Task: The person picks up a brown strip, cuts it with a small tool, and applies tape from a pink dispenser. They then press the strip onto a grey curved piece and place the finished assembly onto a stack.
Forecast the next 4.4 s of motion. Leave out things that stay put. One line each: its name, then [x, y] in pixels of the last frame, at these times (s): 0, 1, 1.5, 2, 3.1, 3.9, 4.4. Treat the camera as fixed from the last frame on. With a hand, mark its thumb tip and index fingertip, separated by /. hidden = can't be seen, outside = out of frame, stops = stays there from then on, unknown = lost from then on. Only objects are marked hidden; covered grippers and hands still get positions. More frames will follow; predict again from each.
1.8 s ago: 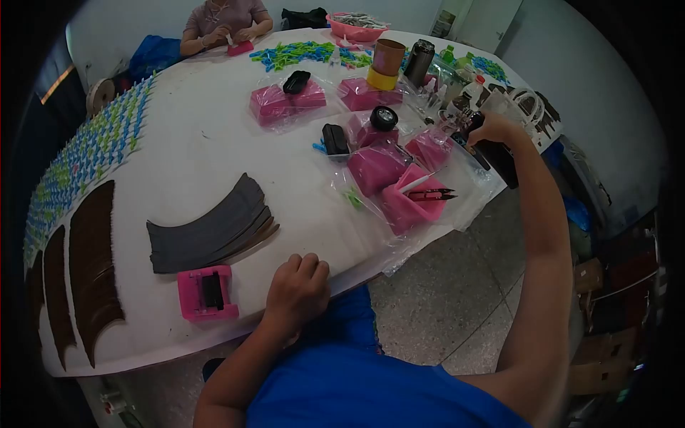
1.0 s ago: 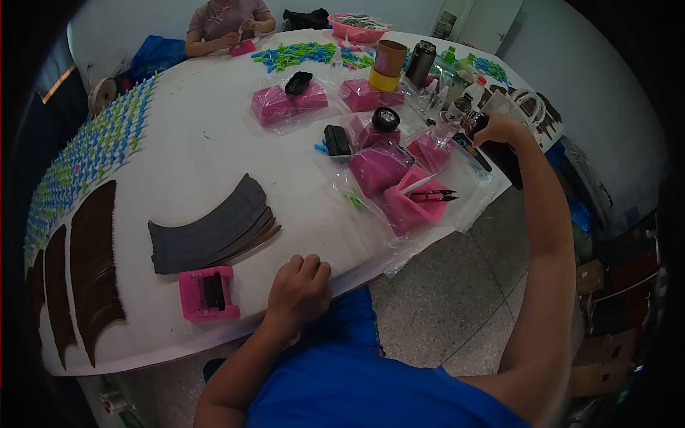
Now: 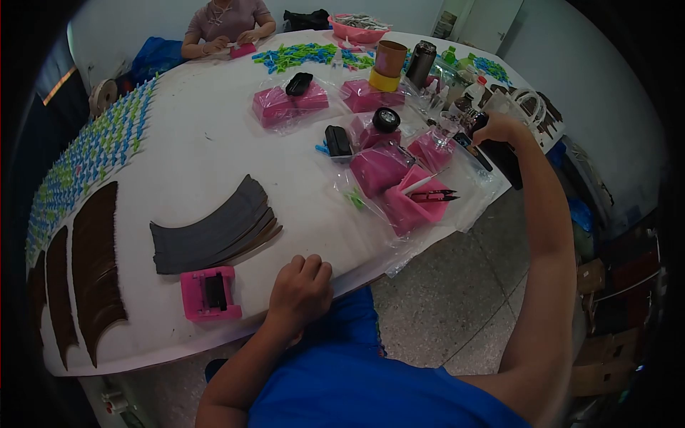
black thermos flask: [500, 155] [449, 73] [417, 100] stops
left hand: [324, 282]/[323, 275] [323, 281]/[323, 275] [325, 283]/[323, 275] [325, 283]/[324, 275] [222, 399]/[214, 398] [223, 401]/[212, 397] [234, 411]/[223, 406]
right hand: [477, 144]/[484, 125] [448, 53]/[454, 47] [407, 92]/[428, 83] [416, 83]/[441, 77] [297, 330]/[290, 324] [277, 284]/[274, 279] [271, 250]/[268, 245]

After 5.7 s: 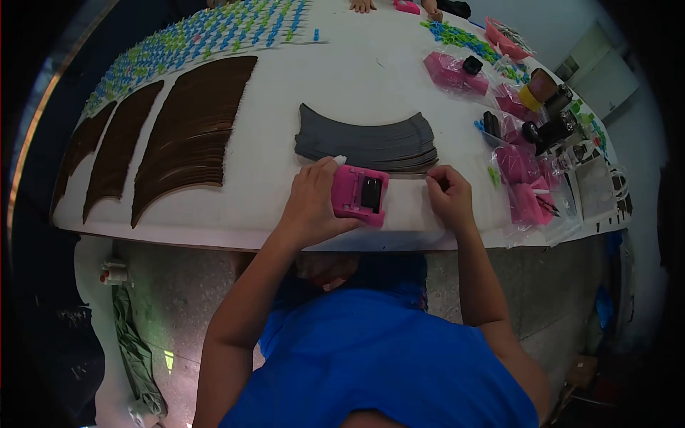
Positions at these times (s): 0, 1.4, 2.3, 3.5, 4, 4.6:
left hand: [358, 223]/[340, 159] [308, 153]/[295, 117] [318, 130]/[301, 109] [311, 136]/[299, 114] [316, 135]/[310, 112] [322, 139]/[307, 115]
right hand: [429, 179]/[430, 177] [412, 165]/[427, 125] [422, 112]/[413, 103] [425, 167]/[429, 148] stops

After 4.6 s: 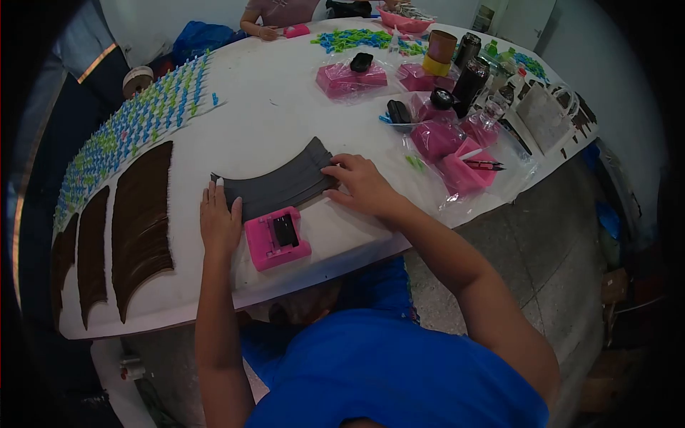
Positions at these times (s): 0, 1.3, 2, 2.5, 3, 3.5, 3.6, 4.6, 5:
thin brown strip: hidden hidden [283, 194] [241, 167] [183, 289] [220, 405] [211, 409] [254, 387] [247, 388]
red and black thread snips: [485, 166] [485, 166] [485, 166] [485, 166] [485, 166] [485, 166] [478, 165] [456, 126] [443, 139]
white pen-like stick: [472, 154] [472, 154] [472, 154] [472, 154] [472, 154] [472, 154] [473, 154] [449, 119] [434, 131]
left hand: [236, 199]/[217, 183] [238, 200]/[215, 186] [234, 199]/[214, 186] [183, 213]/[180, 204] [264, 294]/[256, 274] [262, 360]/[244, 355] [267, 358]/[246, 356] [295, 344]/[289, 329] [284, 342]/[279, 328]
right hand: [332, 191]/[327, 171] [335, 168]/[336, 163] [327, 157]/[320, 151] [296, 131]/[283, 133] [310, 285]/[302, 278] [482, 158]/[480, 146] [485, 158]/[480, 144] [461, 127]/[455, 120] [449, 135]/[443, 129]

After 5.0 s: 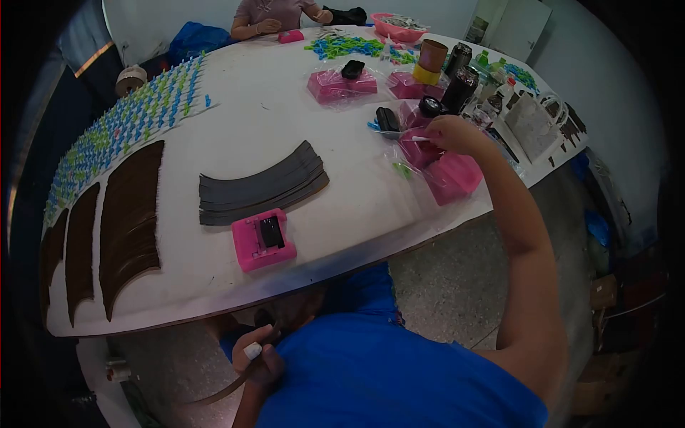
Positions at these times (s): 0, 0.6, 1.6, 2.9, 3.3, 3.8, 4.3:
pink plastic box cover: [454, 177] [450, 168] [351, 212] [261, 238] stops
thin brown strip: [231, 388] [230, 391] [216, 302] [222, 302] [222, 305] [226, 311] [194, 371]
red and black thread snips: [430, 146] [430, 149] [430, 149] [430, 149] [429, 147] [441, 131] [322, 259]
left hand: [268, 342]/[264, 329] [276, 341]/[259, 336] [252, 345]/[269, 330] [257, 327]/[253, 306] [255, 328]/[253, 312] [279, 343]/[277, 327] [243, 374]/[226, 356]
right hand: [436, 142]/[431, 136] [452, 172]/[457, 165] [361, 235]/[342, 189] [334, 172]/[336, 152] [427, 153]/[432, 147] [440, 141]/[445, 139] [331, 217]/[327, 206]

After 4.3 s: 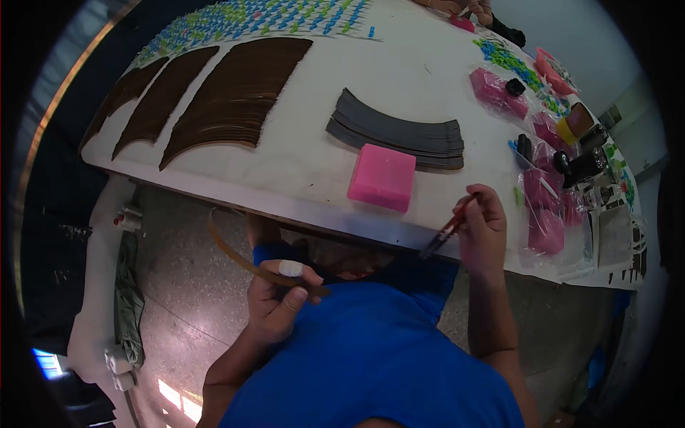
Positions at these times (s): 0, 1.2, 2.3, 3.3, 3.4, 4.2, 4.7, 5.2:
thin brown strip: [248, 265] [245, 265] [203, 295] [190, 326] [189, 326] [188, 324] [193, 308] [196, 303]
red and black thread snips: [447, 229] [294, 274] [241, 291] [213, 312] [214, 312] [212, 293] [224, 280] [243, 293]
left hand: [304, 296]/[298, 268] [269, 278]/[255, 259] [234, 297]/[218, 287] [210, 321]/[198, 315] [211, 321]/[199, 315] [209, 320]/[195, 315] [224, 306]/[200, 297] [229, 306]/[212, 294]
right hand: [473, 199]/[473, 187] [305, 276]/[304, 278] [251, 291]/[257, 287] [219, 309]/[225, 309] [221, 308]/[227, 309] [218, 302]/[226, 307] [233, 303]/[238, 299] [254, 296]/[254, 288]

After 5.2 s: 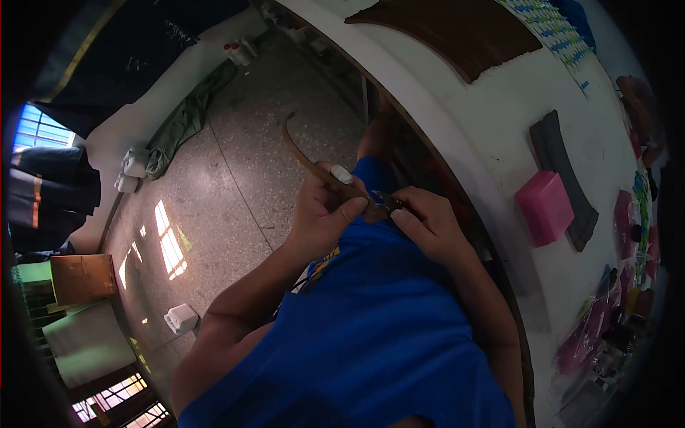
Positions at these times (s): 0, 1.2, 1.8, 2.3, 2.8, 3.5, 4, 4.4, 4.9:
thin brown strip: [317, 171] [321, 175] [308, 184] [316, 185] [332, 180] [353, 194] [328, 197] [324, 201] [368, 179]
red and black thread snips: [384, 201] [382, 209] [379, 208] [374, 208] [410, 188] [438, 195] [455, 190] [457, 186] [487, 206]
left hand: [358, 203]/[344, 175] [364, 215]/[348, 179] [365, 208]/[340, 190] [362, 208]/[340, 188] [363, 205]/[351, 180] [388, 207]/[372, 183] [390, 210]/[377, 195] [395, 215]/[383, 204] [361, 174]/[347, 160]
right hand: [396, 214]/[391, 204] [386, 222]/[387, 211] [385, 219]/[388, 223] [381, 217]/[386, 224] [417, 195]/[407, 206] [418, 215]/[422, 216] [432, 208]/[436, 206] [433, 204]/[434, 202] [469, 215]/[467, 218]

